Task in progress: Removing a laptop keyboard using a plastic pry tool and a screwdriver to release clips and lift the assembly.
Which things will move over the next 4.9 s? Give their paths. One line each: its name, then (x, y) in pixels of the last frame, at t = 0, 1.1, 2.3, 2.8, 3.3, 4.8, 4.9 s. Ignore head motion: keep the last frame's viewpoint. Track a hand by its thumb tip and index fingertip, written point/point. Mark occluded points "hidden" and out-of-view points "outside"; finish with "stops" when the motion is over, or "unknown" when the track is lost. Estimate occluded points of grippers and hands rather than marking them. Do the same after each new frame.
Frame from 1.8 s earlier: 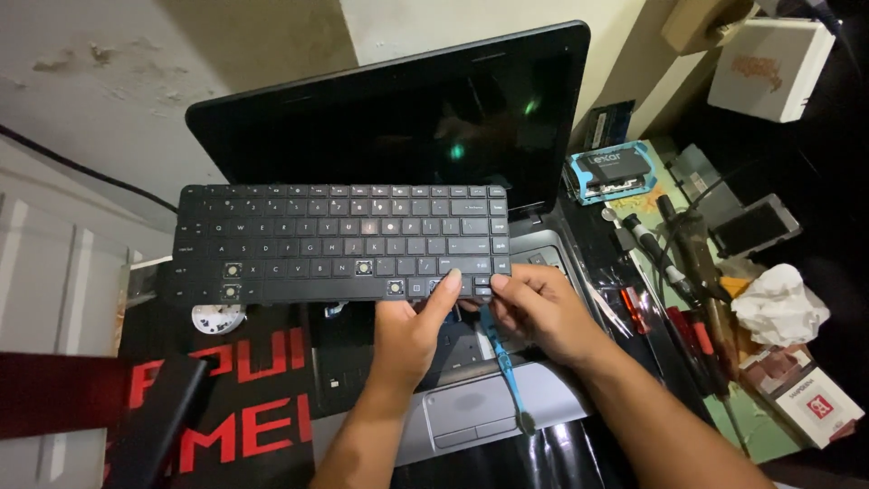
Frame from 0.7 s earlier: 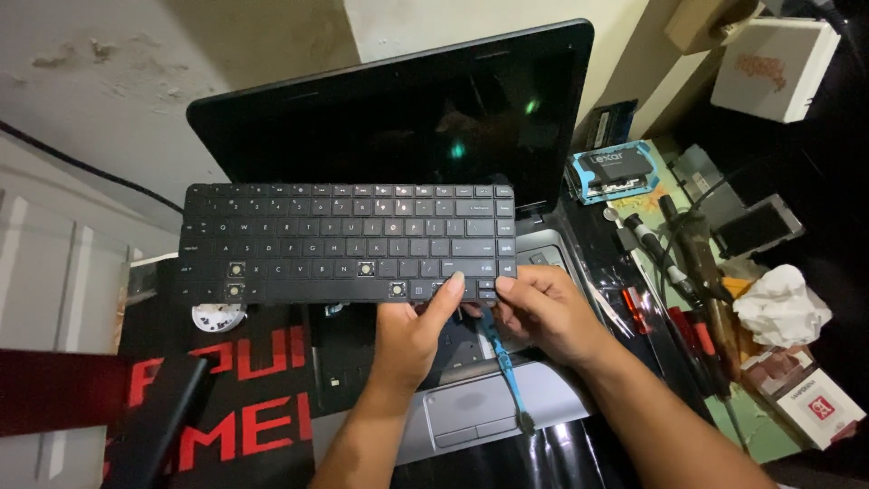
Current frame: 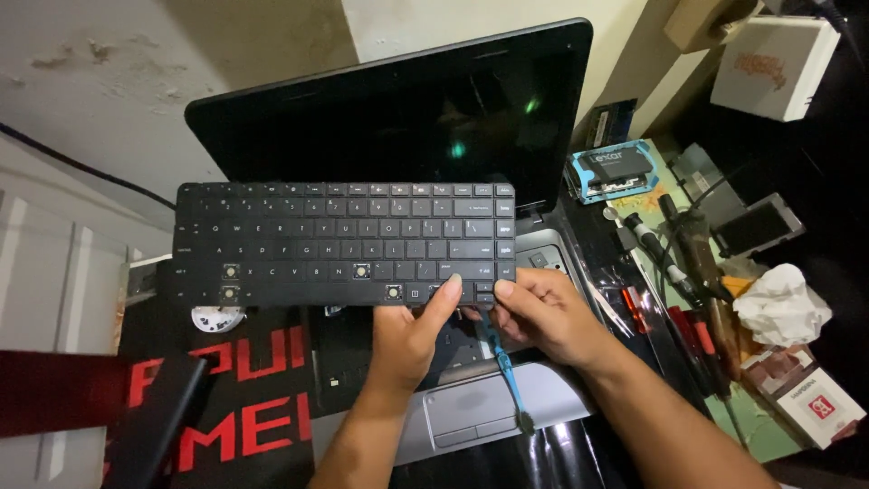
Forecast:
black laptop keyboard: (344, 243) (333, 249) (337, 250) (335, 258) (332, 259) (320, 267) (321, 266)
left hand: (468, 278)/(459, 258) (475, 273)/(476, 299) (479, 270)/(481, 306) (448, 280)/(445, 312) (442, 259)/(444, 308) (455, 293)/(462, 344) (454, 292)/(427, 354)
right hand: (498, 281)/(501, 322) (499, 288)/(508, 308) (502, 291)/(508, 308) (512, 273)/(510, 248) (509, 274)/(506, 279) (670, 348)/(675, 327) (669, 347)/(675, 329)

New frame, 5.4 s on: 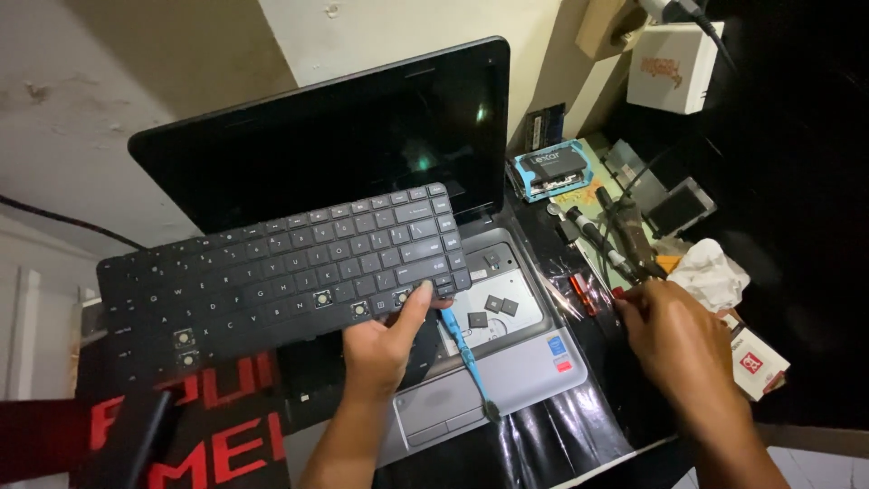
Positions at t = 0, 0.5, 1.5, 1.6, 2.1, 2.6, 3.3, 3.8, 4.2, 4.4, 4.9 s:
black laptop keyboard: (288, 281) (283, 283) (289, 281) (290, 281) (285, 283) (333, 319) (375, 335) (394, 369) stops
blue plastic brush tool: (468, 359) (468, 359) (468, 359) (468, 359) (468, 359) (468, 359) (569, 289) (564, 301) stops
red and black screwdriver: (641, 313) (641, 313) hidden hidden (718, 281) (586, 348) (590, 323) (633, 325) (661, 337) (652, 350) (615, 392)
left hand: (427, 297)/(421, 343) (427, 296)/(435, 299) (422, 297)/(403, 359) (423, 297)/(398, 359) (427, 288)/(453, 310) (463, 327)/(481, 344) (478, 342)/(493, 350) (491, 369)/(499, 364) (445, 372)/(504, 396) (456, 378)/(510, 392) (536, 374)/(516, 315)
right hand: (617, 310)/(625, 306) (694, 287)/(700, 272) (635, 311)/(657, 310) (635, 315)/(661, 321) (718, 291)/(713, 273) (575, 366)/(580, 368) (582, 334)/(593, 328) (611, 333)/(621, 353) (617, 354)/(626, 335) (608, 358)/(621, 339) (569, 374)/(580, 375)

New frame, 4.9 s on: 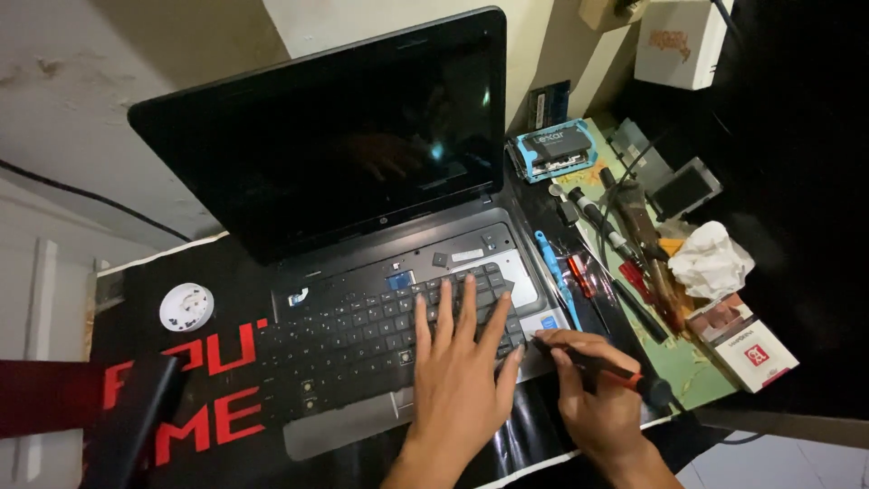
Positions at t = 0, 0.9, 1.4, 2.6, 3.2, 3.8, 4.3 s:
red and black screwdriver: (604, 369) (547, 384) (589, 352) (590, 352) (610, 339) (636, 314) (582, 252)
left hand: (527, 349)/(508, 291) (522, 353)/(508, 296) (520, 345)/(504, 296) (520, 345)/(505, 296) (520, 343)/(505, 297) (520, 343)/(504, 296) (505, 344)/(494, 301)
right hand: (560, 351)/(571, 352) (526, 359)/(527, 347) (541, 342)/(545, 348) (545, 346)/(556, 339) (559, 342)/(581, 333) (578, 325)/(595, 310) (594, 286)/(604, 288)

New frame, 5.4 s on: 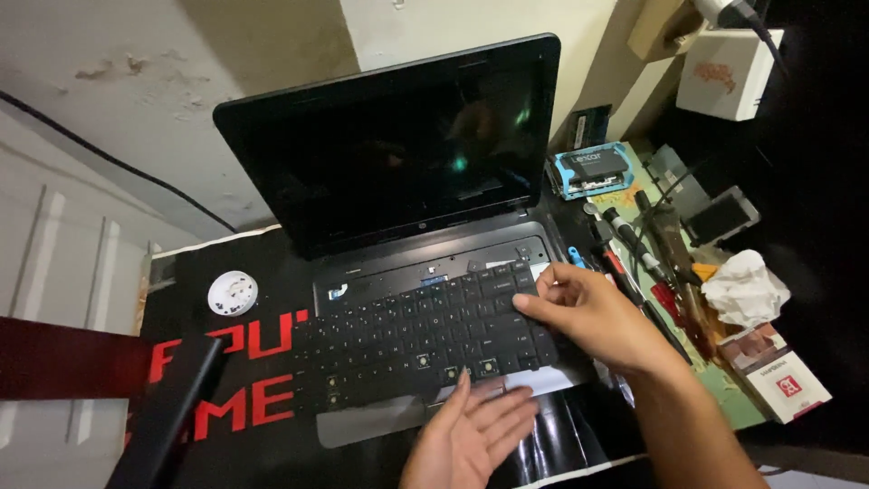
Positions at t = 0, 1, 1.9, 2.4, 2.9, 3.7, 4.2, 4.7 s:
black laptop keyboard: (424, 338) (359, 267) (362, 266) (364, 267) (364, 267) (364, 267) (357, 270) (305, 308)
left hand: (465, 372)/(511, 381) (399, 280)/(421, 283) (399, 280)/(405, 266) (401, 280)/(397, 258) (401, 281)/(414, 268) (402, 280)/(411, 265) (400, 308)/(396, 344) (446, 306)/(447, 294)
right hand: (517, 302)/(543, 308) (489, 279)/(468, 250) (501, 282)/(469, 250) (496, 281)/(472, 256) (512, 274)/(477, 252) (500, 279)/(472, 250) (504, 283)/(490, 247) (486, 297)/(468, 255)

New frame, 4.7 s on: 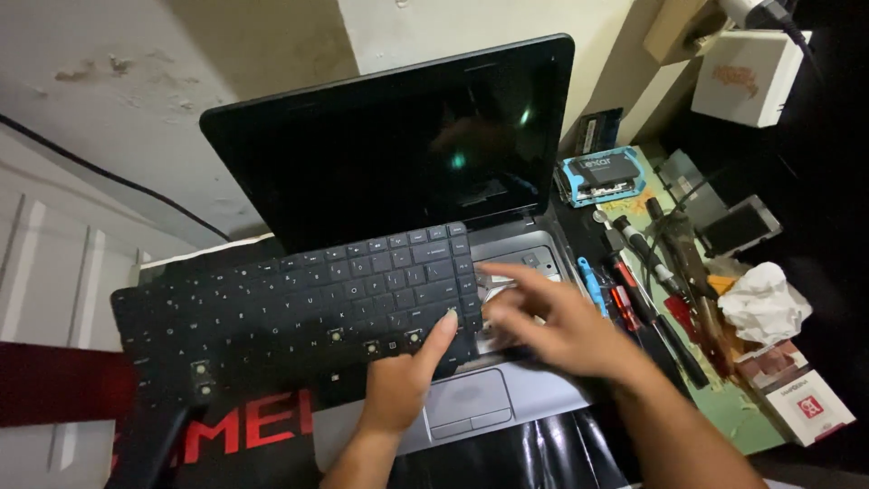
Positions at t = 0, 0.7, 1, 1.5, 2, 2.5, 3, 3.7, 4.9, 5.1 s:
black laptop keyboard: (301, 323) (281, 337) (259, 356) (249, 376) (247, 378) (246, 379) (257, 378) (249, 375) (282, 364) (293, 367)
red and black screwdriver: (627, 277) (652, 255) (700, 254) (491, 310) (487, 314) (471, 312) (462, 313) (456, 292) (546, 335) (554, 329)
left hand: (451, 322)/(451, 308) (439, 309)/(477, 323) (420, 300)/(458, 307) (397, 292)/(430, 291) (388, 291)/(423, 292) (388, 290)/(399, 286) (398, 290)/(414, 288) (407, 292)/(404, 286) (410, 292)/(403, 272) (424, 292)/(413, 268)
right hand: (494, 315)/(474, 269) (646, 265)/(652, 260) (709, 234)/(709, 251) (507, 319)/(515, 312) (485, 327)/(475, 292) (484, 333)/(470, 300) (489, 321)/(468, 304) (458, 290)/(478, 297) (440, 290)/(449, 299) (451, 292)/(463, 302)

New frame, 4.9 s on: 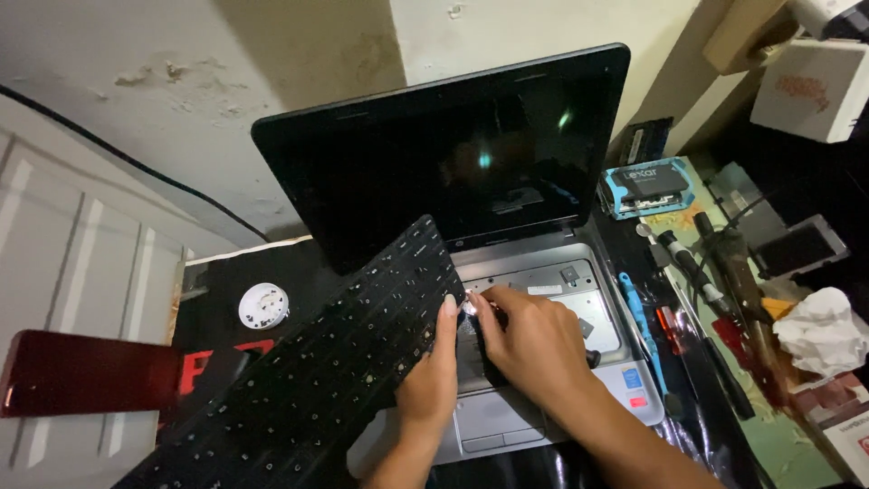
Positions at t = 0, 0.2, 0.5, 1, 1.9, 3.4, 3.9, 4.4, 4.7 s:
black laptop keyboard: (319, 369) (330, 373) (308, 369) (294, 358) (325, 331) (395, 305) (403, 298) stops
red and black screwdriver: (587, 356) (595, 350) (607, 342) (610, 334) (513, 295) (683, 358) (650, 349) (631, 339) (630, 339)
left hand: (447, 304)/(438, 282) (461, 304)/(449, 279) (465, 310)/(464, 290) (463, 312)/(466, 300) (460, 314)/(474, 321) (541, 365)/(527, 345) (543, 366)/(523, 343) (544, 367)/(526, 348) (544, 366)/(522, 338)
right hand: (475, 302)/(484, 310) (486, 304)/(498, 314) (491, 306)/(487, 302) (492, 310)/(485, 309) (515, 299)/(502, 298) (609, 333)/(598, 325) (593, 357)/(588, 352) (586, 349)/(568, 365) (589, 352)/(584, 341)

